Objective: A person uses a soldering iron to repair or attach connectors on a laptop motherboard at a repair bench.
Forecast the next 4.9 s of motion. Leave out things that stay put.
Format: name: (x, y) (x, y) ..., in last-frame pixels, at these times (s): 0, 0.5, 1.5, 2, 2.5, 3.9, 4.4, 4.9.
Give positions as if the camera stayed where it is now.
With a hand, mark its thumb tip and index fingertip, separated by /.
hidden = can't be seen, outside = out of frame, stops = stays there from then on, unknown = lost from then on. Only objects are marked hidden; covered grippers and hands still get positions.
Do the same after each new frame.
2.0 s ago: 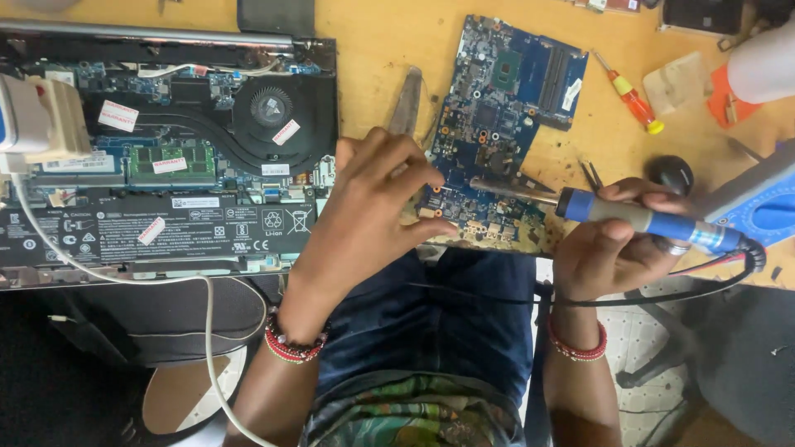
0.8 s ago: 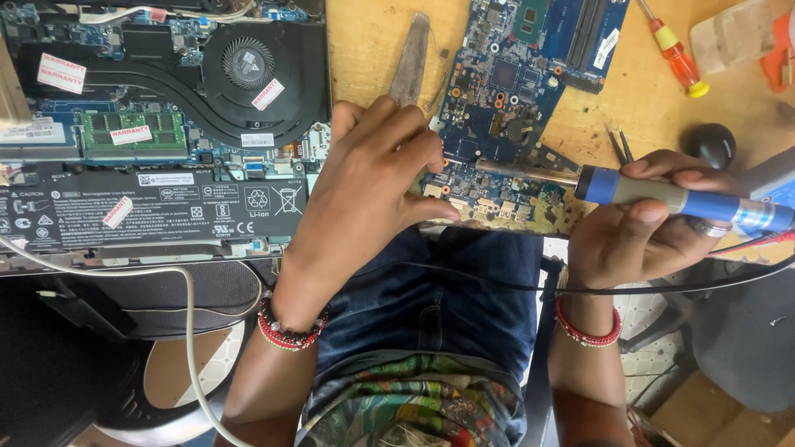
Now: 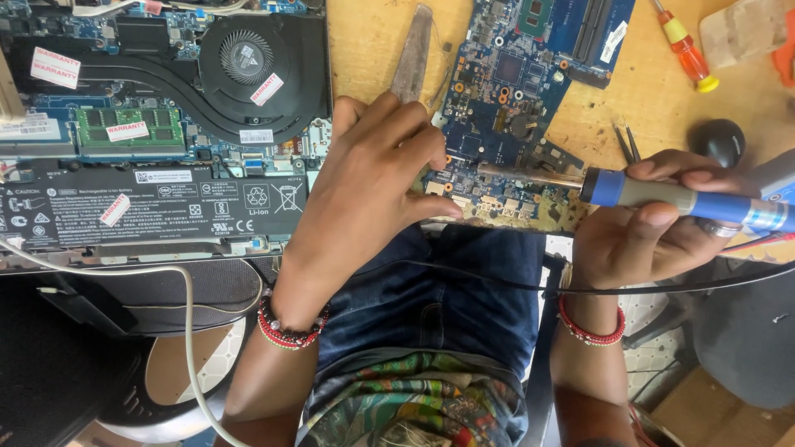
right hand: (663, 205)/(693, 188) (660, 208)/(692, 186) (658, 223)/(700, 205) (669, 213)/(703, 202) stops

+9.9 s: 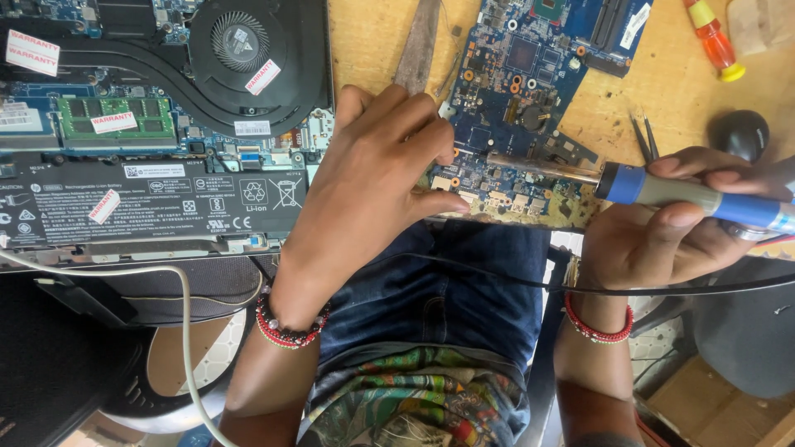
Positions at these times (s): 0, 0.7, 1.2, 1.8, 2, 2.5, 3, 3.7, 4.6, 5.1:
blue and grey soldering iron: (650, 189) (650, 190) (653, 191) (658, 189) (655, 189) (651, 187) (650, 187) (649, 190) (656, 186) (669, 183)
left hand: (467, 221)/(436, 164) (469, 223)/(438, 165) (468, 222)/(437, 164) (468, 222)/(439, 164) (469, 222)/(438, 164) (467, 221)/(437, 162) (466, 220)/(435, 163) (471, 221)/(437, 164) (468, 220)/(436, 162) (495, 209)/(448, 142)
right hand: (684, 205)/(719, 187) (687, 206)/(716, 189) (692, 207)/(724, 187) (697, 205)/(729, 185) (692, 205)/(722, 187) (689, 202)/(717, 186) (686, 205)/(720, 190) (687, 205)/(716, 188) (694, 200)/(720, 182) (706, 206)/(743, 186)

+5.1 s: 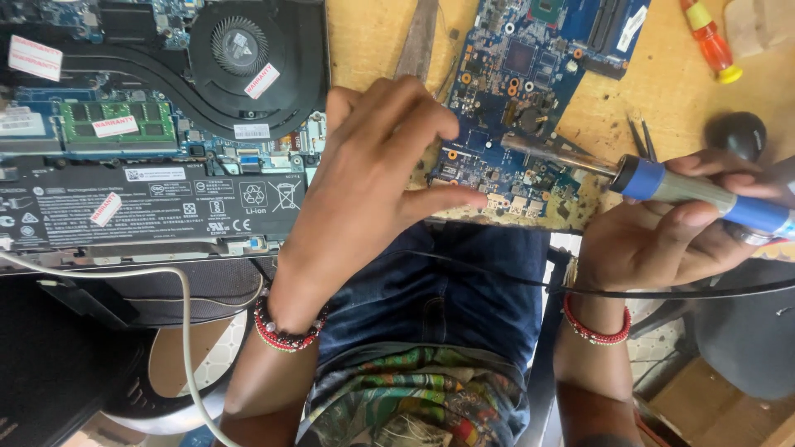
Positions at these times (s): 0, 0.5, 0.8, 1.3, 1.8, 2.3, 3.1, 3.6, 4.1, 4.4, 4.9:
blue and grey soldering iron: (665, 185) (679, 183) (656, 177) (649, 172) (635, 177) (622, 181) (618, 186) (618, 189) (618, 190) (621, 197) (691, 150)
left hand: (492, 212)/(445, 146) (442, 157)/(411, 122) (450, 176)/(432, 135) (449, 217)/(448, 182) (443, 207)/(445, 175) (442, 207)/(437, 180) (444, 205)/(436, 180) (443, 203)/(435, 182) (446, 204)/(436, 181) stops
right hand: (702, 208)/(738, 188) (711, 207)/(738, 192) (684, 209)/(710, 186) (677, 202)/(703, 183) (662, 206)/(693, 182) (647, 211)/(678, 185) (642, 213)/(675, 192) (644, 217)/(674, 200) (642, 220)/(675, 205) (650, 233)/(676, 222) (751, 171)/(742, 148)

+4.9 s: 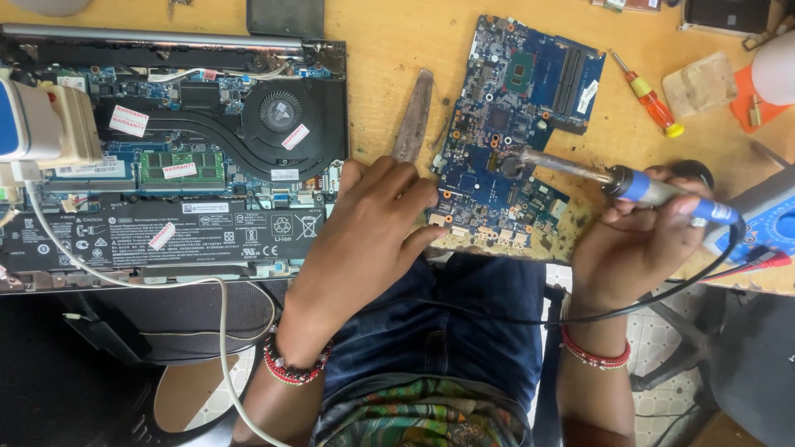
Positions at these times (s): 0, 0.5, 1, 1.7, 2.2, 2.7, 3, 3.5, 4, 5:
blue and grey soldering iron: (638, 187) (648, 182) (655, 193) (655, 194) (647, 190) (642, 190) (641, 189) (608, 245) (568, 254) (569, 254)
flat metal file: (410, 134) (410, 134) (410, 134) (413, 141) (394, 133) (400, 139) (394, 122) (456, 117) (471, 129) (469, 134)
left hand: (441, 235)/(426, 212) (423, 190)/(403, 163) (418, 202)/(400, 156) (405, 186)/(397, 149) (373, 162)/(386, 148) (399, 179)/(382, 145) (370, 157)/(377, 126) (418, 176)/(436, 151) (421, 182)/(449, 168) (419, 185)/(447, 161)
right hand: (686, 203)/(678, 185) (707, 193)/(682, 183) (718, 196)/(676, 193) (721, 194)/(676, 198) (710, 193)/(676, 196) (708, 192)/(669, 202) (699, 201)/(678, 189) (604, 264)/(641, 261) (569, 276)/(599, 267) (572, 271)/(594, 271)

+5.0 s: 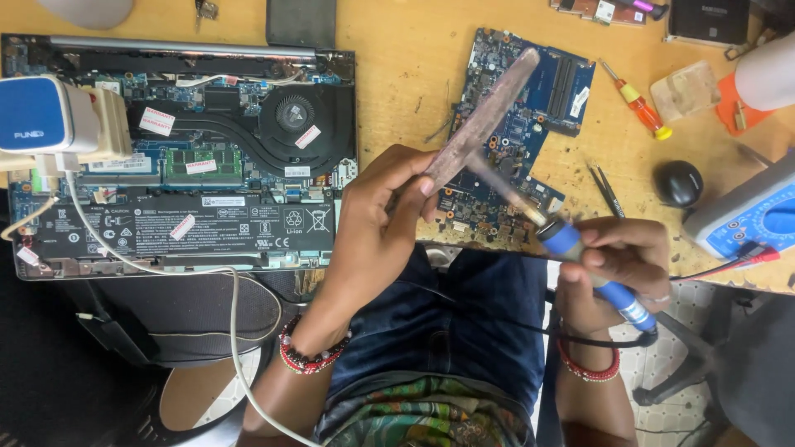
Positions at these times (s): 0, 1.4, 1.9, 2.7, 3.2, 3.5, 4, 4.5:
blue and grey soldering iron: (568, 247) (572, 249) (552, 261) (580, 241) (556, 256) (585, 249) (555, 259) (592, 243)
flat metal file: (473, 130) (475, 132) (474, 131) (474, 129) (477, 133) (489, 137) (474, 133) (486, 136)
right hand: (571, 263)/(592, 263) (573, 273)/(594, 269) (562, 275)/(580, 270) (579, 260)/(601, 261) (566, 270)/(587, 270) (592, 262)/(612, 265) (568, 276)/(586, 274) (599, 263)/(619, 262)

